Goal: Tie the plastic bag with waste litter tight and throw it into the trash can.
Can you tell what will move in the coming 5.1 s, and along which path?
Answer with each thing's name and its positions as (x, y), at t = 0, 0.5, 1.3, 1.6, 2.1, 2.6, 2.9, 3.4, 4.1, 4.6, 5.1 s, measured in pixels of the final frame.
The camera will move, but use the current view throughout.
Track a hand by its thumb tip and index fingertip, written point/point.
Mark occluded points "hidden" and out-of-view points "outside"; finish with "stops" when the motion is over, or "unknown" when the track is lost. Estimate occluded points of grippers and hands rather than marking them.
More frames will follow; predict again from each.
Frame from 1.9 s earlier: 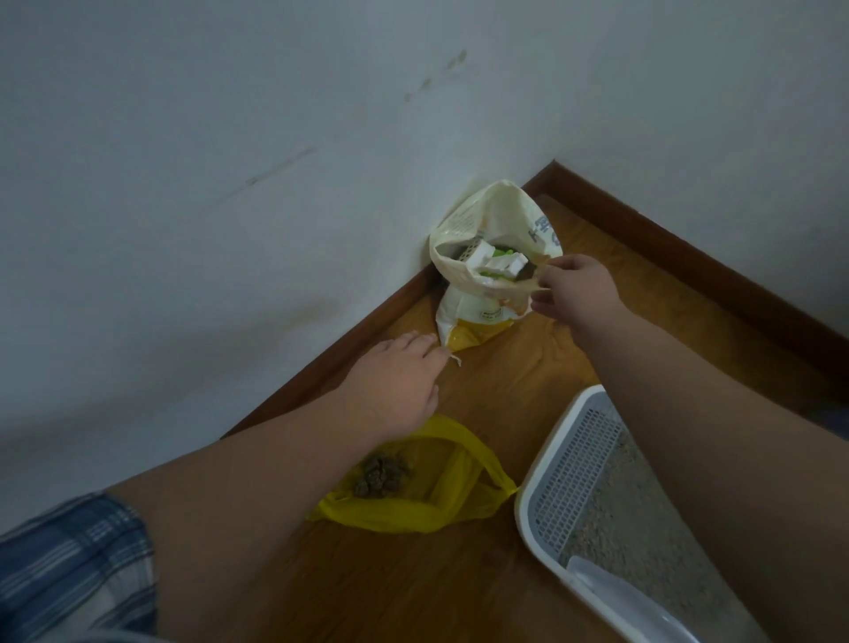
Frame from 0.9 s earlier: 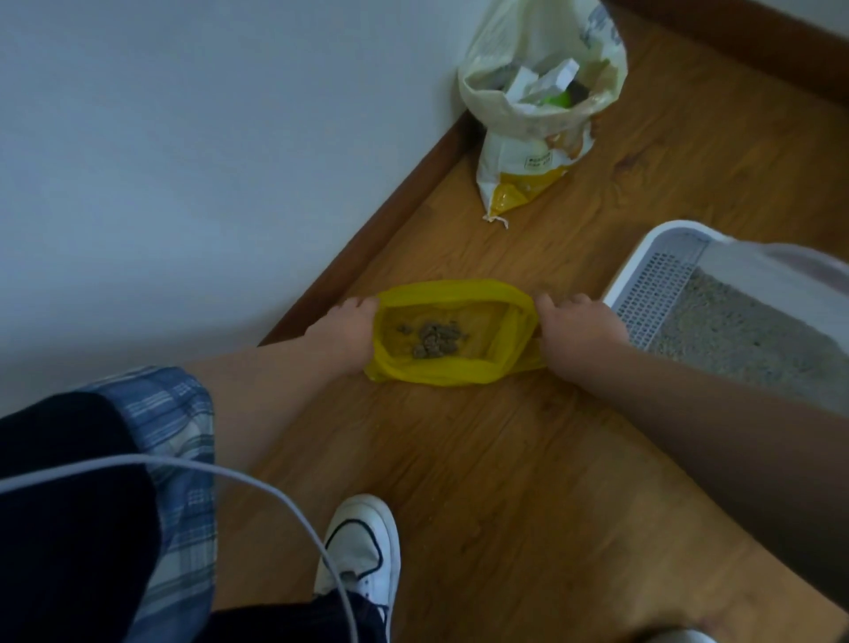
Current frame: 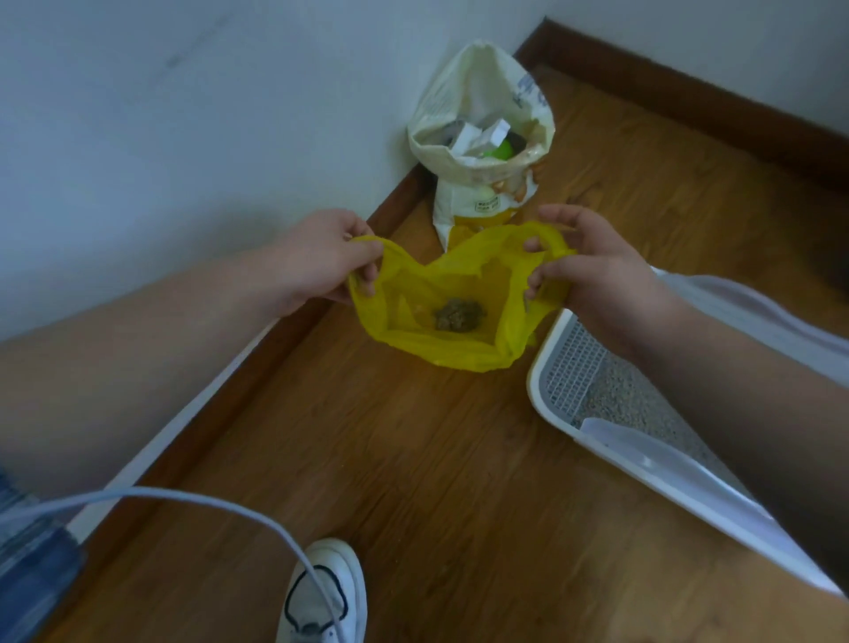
yellow plastic bag: (456, 302) (452, 281) (474, 308) (470, 322) (463, 321) (465, 333) (461, 349) (465, 365) (439, 357) (449, 362) (451, 366)
left hand: (380, 246)/(378, 258) (377, 188)/(386, 208) (466, 258)/(471, 256) (491, 292)/(487, 238) (478, 274)/(467, 270) (483, 317)/(458, 293) (474, 321)/(465, 297) (472, 311)/(468, 293) (452, 313)/(460, 312) (468, 299)/(478, 311) (464, 334)/(468, 319)
right hand: (539, 277)/(536, 221) (547, 232)/(561, 191) (513, 247)/(511, 240) (487, 257)/(488, 247) (473, 284)/(475, 266) (488, 287)/(494, 281) (485, 273)/(494, 274) (481, 298)/(489, 300) (487, 346)/(457, 354) (471, 322)/(471, 328) (476, 322)/(492, 334)

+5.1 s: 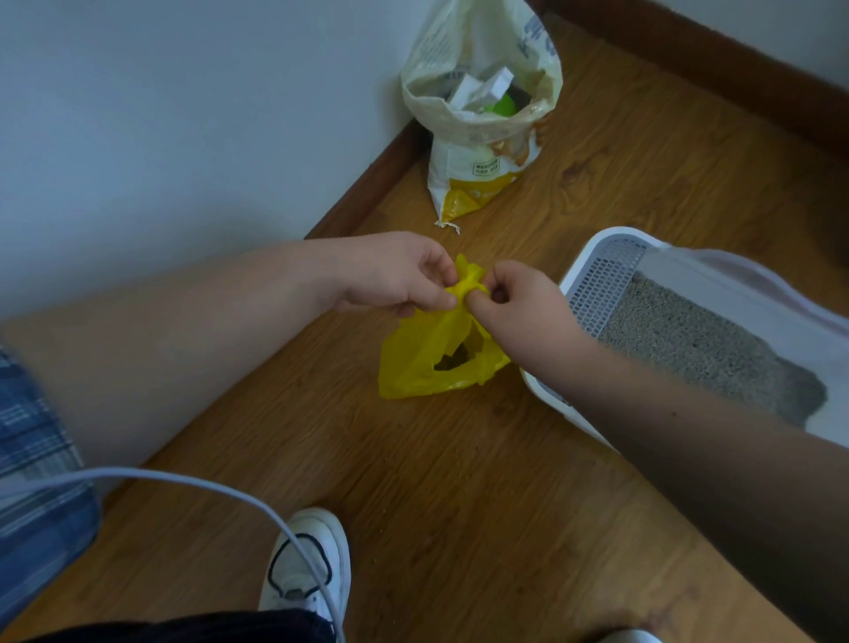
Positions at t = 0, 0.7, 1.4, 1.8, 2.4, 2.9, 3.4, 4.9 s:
yellow plastic bag: (439, 338) (442, 329) (441, 310) (448, 310) (473, 255) hidden hidden hidden
left hand: (455, 304)/(459, 288) (420, 277)/(401, 292) (361, 283)/(349, 293) (367, 266)/(358, 276) (467, 219)/(457, 218) unknown
right hand: (468, 292)/(484, 304) (486, 297)/(500, 313) (541, 314)/(553, 325) (557, 303)/(560, 311) (483, 240)/(489, 242) unknown

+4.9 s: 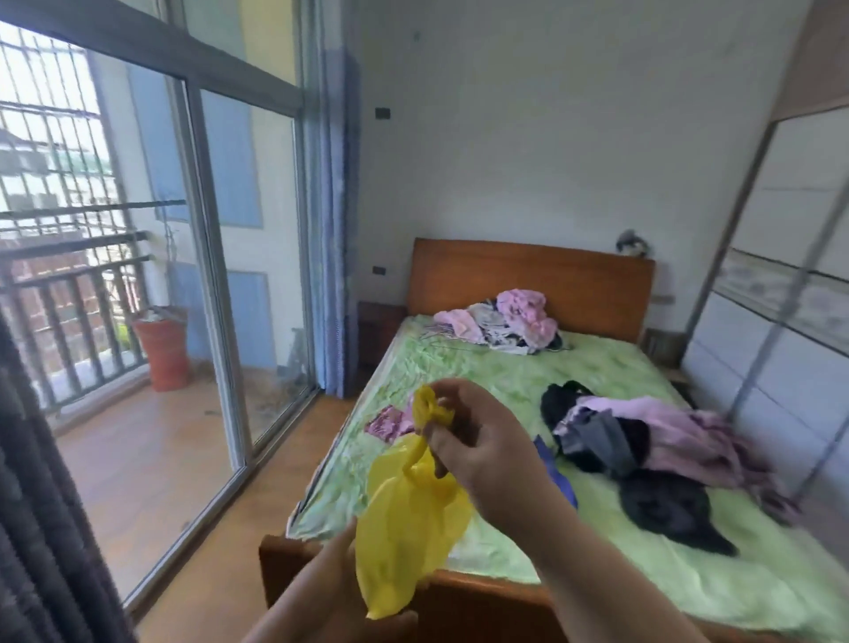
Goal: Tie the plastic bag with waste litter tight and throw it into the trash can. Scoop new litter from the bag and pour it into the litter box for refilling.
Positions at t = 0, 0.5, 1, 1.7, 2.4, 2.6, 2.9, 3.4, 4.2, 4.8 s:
yellow plastic bag: (411, 510) outside outside outside outside outside outside outside outside hidden
right hand: (426, 426)/(419, 401) outside outside outside outside outside outside outside outside outside

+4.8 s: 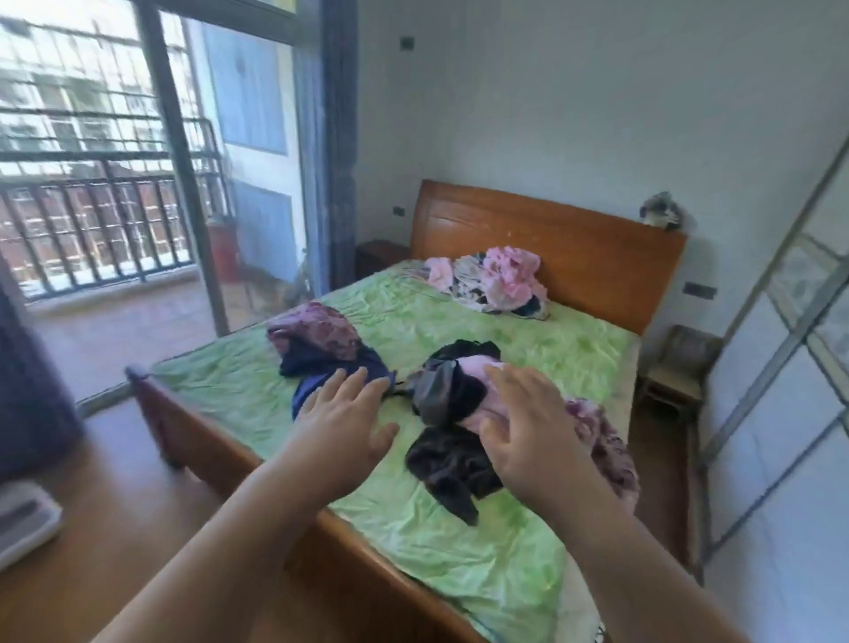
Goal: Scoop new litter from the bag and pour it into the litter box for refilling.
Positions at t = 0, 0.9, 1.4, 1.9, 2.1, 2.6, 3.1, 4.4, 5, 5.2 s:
left hand: (397, 416)/(385, 366) outside outside outside outside outside outside outside outside outside
right hand: (483, 412)/(488, 367) outside outside outside outside outside outside outside outside outside

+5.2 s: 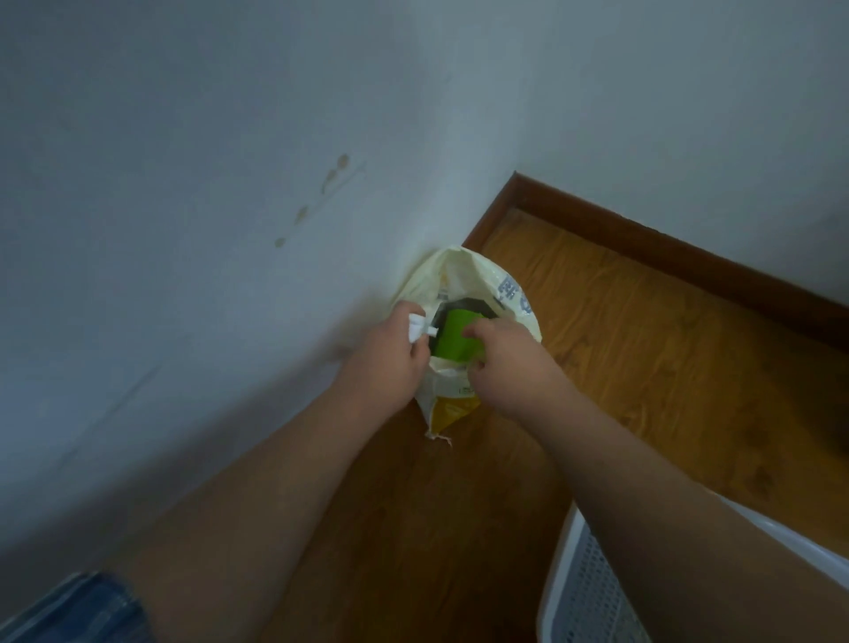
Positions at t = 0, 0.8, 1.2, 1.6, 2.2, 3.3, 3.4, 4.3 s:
white and yellow litter bag: (464, 331) (475, 371) (474, 423) stops
green plastic cup: (458, 335) (458, 335) (458, 335) (458, 422) (457, 422) (485, 423) (483, 415) (461, 425)
white slotted litter scoop: (419, 327) (435, 367) (428, 430) (416, 438) (417, 445) (427, 432) (420, 423) (414, 434)
left hand: (425, 333)/(423, 315) (440, 376)/(436, 356) (439, 438)/(435, 420) (429, 445)/(425, 423) (433, 456)/(429, 431) (437, 437)/(435, 411) (429, 428)/(427, 407) (425, 438)/(422, 419)
right hand: (474, 359)/(463, 329) (514, 444)/(506, 447) (510, 505)/(499, 503) (475, 437)/(474, 426) (457, 449)/(468, 448) (493, 427)/(507, 437) (490, 419)/(499, 425) (472, 432)/(485, 452)

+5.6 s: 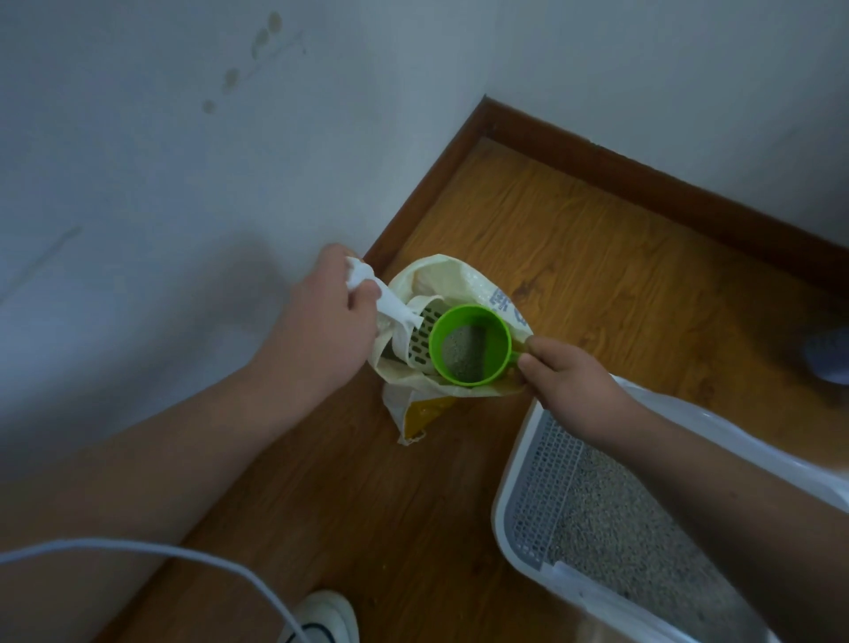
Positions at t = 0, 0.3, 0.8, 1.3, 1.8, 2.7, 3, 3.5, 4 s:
green plastic cup: (471, 346) (493, 331) (619, 371) (765, 560) (770, 571) (785, 602) (804, 603) (754, 573) (716, 561)
white slotted litter scoop: (402, 318) (411, 322) (471, 322) (510, 341) (526, 345) (488, 353) stops
left hand: (369, 277)/(368, 271) (393, 296)/(393, 289) (499, 328)/(496, 313) (558, 358)/(552, 332) (571, 366)/(563, 335) (589, 484)/(600, 442) (586, 483)/(591, 441) (589, 480)/(598, 437) (583, 480)/(603, 428)
right hand: (520, 357)/(527, 382) (541, 350)/(539, 381) (679, 400)/(658, 429) (804, 563)/(836, 610) (803, 557)/(832, 606) (814, 572)/(842, 625) (846, 571)/outside (786, 545)/(815, 599) (728, 522)/(759, 565)

